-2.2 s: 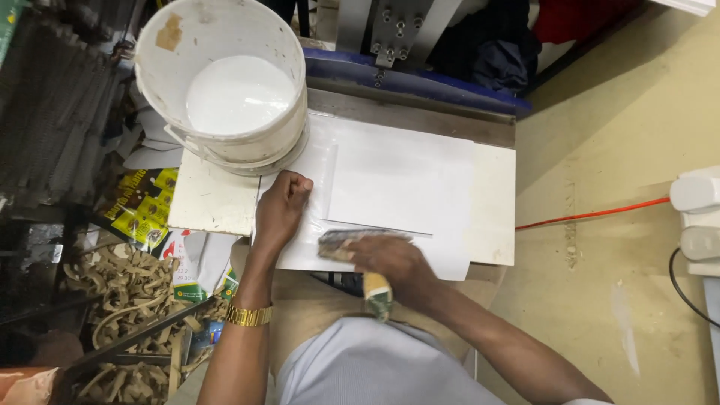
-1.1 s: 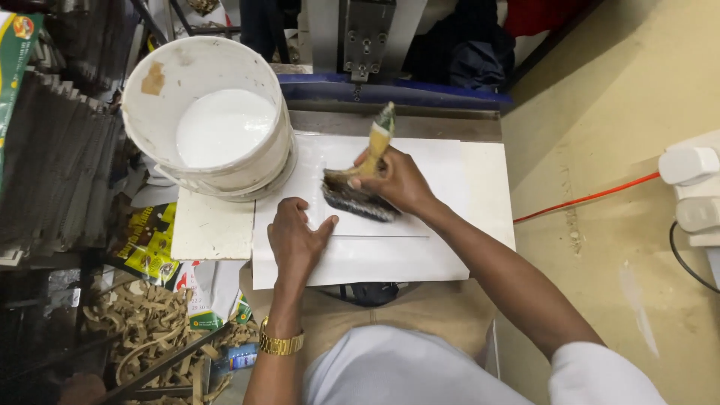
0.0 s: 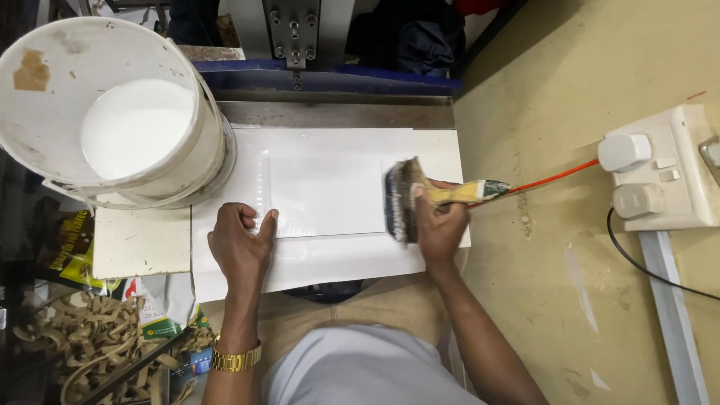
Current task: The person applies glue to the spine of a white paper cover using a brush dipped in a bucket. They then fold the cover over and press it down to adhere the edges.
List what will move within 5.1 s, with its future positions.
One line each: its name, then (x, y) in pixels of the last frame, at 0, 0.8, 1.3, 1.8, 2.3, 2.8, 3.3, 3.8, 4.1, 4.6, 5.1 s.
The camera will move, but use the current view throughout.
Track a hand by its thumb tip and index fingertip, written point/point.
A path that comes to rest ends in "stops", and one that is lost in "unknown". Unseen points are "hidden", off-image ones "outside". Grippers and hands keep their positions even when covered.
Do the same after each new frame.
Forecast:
wide glue brush with wooden handle: (428, 197) (368, 167) (319, 116) (420, 182) (375, 113) (298, 103) stops
small white paper sheet: (327, 197) (327, 197) (327, 197) (327, 197) (327, 197) (327, 197) (327, 197) (325, 194) (306, 199) (299, 199) (292, 191)
left hand: (273, 213)/(251, 217) (271, 208)/(252, 214) (267, 209)/(249, 215) (270, 209)/(250, 214) (241, 203)/(235, 204) (241, 212)/(240, 212) (244, 213)/(241, 213) (244, 213)/(241, 213) (240, 211)/(240, 211) (240, 211)/(240, 212) (221, 213)/(232, 211)
right hand: (410, 187)/(428, 189) (360, 156)/(376, 143) (302, 127)/(314, 112) (405, 174)/(423, 170) (357, 125)/(372, 102) (310, 110)/(321, 83) (397, 205)/(390, 187) (396, 208)/(380, 184) (336, 222)/(309, 203) (291, 217)/(287, 199) (274, 194)/(284, 161)

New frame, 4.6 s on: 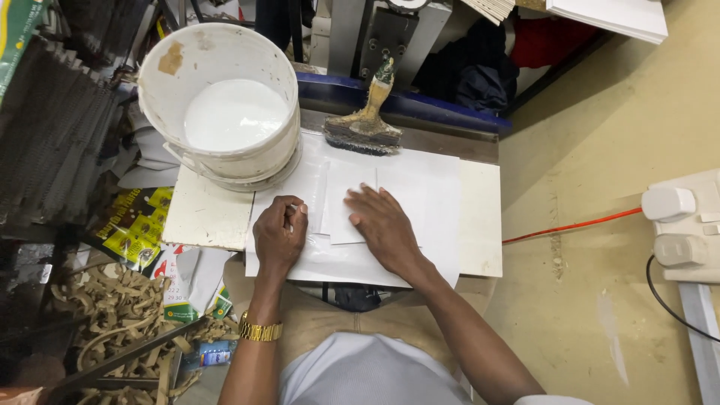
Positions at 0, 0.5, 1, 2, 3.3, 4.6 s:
wide glue brush with wooden handle: (368, 119) (368, 119) (368, 119) hidden (363, 125) (176, 64)
left hand: (301, 205)/(300, 206) (286, 203)/(294, 204) (270, 204)/(282, 206) (271, 213)/(273, 211) (294, 206)/(299, 211) (300, 207)/(302, 211)
right hand: (349, 215)/(345, 201) (336, 194)/(346, 168) (335, 208)/(339, 191) outside (358, 137)/(370, 122) (169, 77)/(157, 55)

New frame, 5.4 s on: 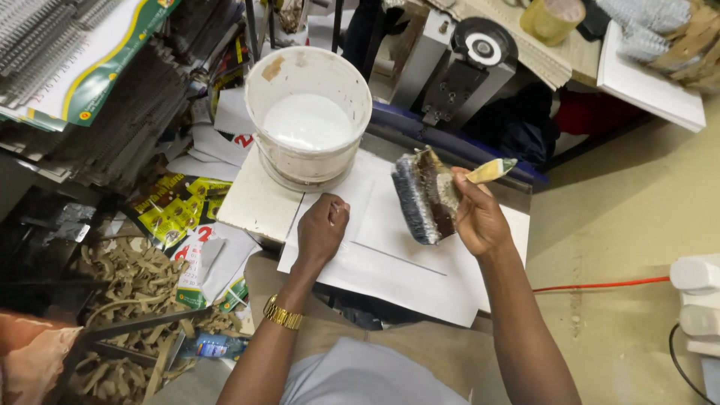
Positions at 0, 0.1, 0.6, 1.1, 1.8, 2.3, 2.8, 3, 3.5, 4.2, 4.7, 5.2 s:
wide glue brush with wooden handle: (444, 189) (450, 197) (416, 199) (478, 233) (442, 257) (389, 278) (370, 275) (392, 236) (427, 200) (503, 221) (501, 258) (488, 225)
left hand: (344, 207)/(342, 207) (357, 213)/(342, 202) (363, 225)/(342, 206) (364, 222)/(343, 207) (364, 224)/(347, 215) (357, 212)/(346, 211) (321, 193)/(334, 200) (320, 194)/(334, 202) (368, 230)/(342, 199) (368, 221)/(343, 203) stops
right hand: (460, 176)/(456, 169) (448, 192)/(459, 176) (405, 206)/(413, 188) (470, 225)/(484, 224) (430, 265)/(438, 256) (372, 283)/(373, 279) (360, 278)/(359, 271) (387, 246)/(388, 235) (416, 203)/(426, 183) (498, 217)/(512, 213) (494, 249)/(510, 248) (486, 221)/(501, 219)

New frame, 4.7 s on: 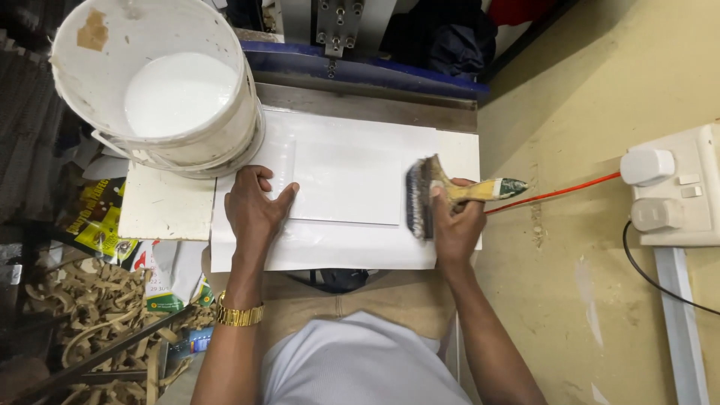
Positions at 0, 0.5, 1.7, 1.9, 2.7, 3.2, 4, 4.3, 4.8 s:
wide glue brush with wooden handle: (446, 196) (428, 162) (335, 94) (330, 90) (335, 88) stops
small white paper sheet: (345, 182) (345, 182) (345, 182) (345, 182) (345, 182) (340, 184) (318, 181) stops
left hand: (295, 190)/(268, 180) (294, 185)/(270, 179) (221, 185)/(245, 185) (225, 182)/(248, 184) (231, 181)/(253, 187) (234, 179)/(254, 186) (231, 177)/(254, 185) (232, 178)/(254, 186) (227, 181)/(253, 188)
right hand: (436, 188)/(454, 182) (424, 158)/(440, 150) (332, 104)/(339, 89) (323, 97)/(338, 81) (411, 196)/(403, 182) (401, 202)/(388, 177) (303, 233)/(297, 179) (299, 204)/(307, 168) (307, 181)/(323, 152)

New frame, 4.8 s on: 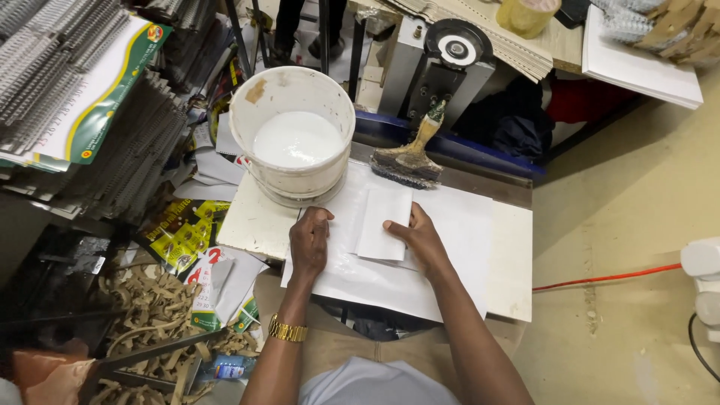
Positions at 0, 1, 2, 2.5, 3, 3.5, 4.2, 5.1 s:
small white paper sheet: (384, 224) outside hidden hidden hidden hidden hidden hidden
right hand: (381, 223)/(395, 202) outside unknown

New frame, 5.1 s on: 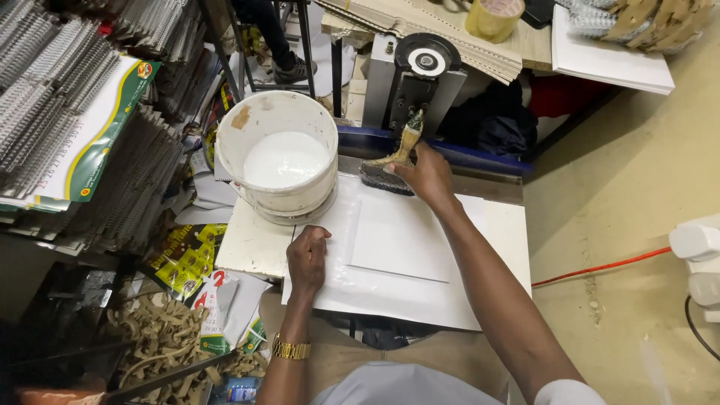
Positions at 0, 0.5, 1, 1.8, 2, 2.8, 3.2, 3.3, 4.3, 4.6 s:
wide glue brush with wooden handle: (397, 160) (393, 82) (278, 149) (323, 141) (358, 158) (412, 186) (410, 209) (424, 227) (389, 291) (367, 276)
left hand: (315, 231)/(331, 241) (317, 232)/(330, 241) (316, 229)/(328, 238) (317, 230)/(328, 240) (314, 228)/(327, 237) (355, 249)/(333, 234) (356, 247)/(334, 234) (357, 247)/(335, 235) (345, 235)/(336, 235) (305, 226)/(321, 231)
right hand: (392, 170)/(410, 154) (377, 90)/(393, 73) (274, 151)/(278, 140) (313, 144)/(323, 139) (369, 141)/(366, 137) (400, 195)/(406, 181) (397, 207)/(411, 199) (414, 220)/(428, 217) (387, 297)/(381, 288) (362, 277)/(355, 271)

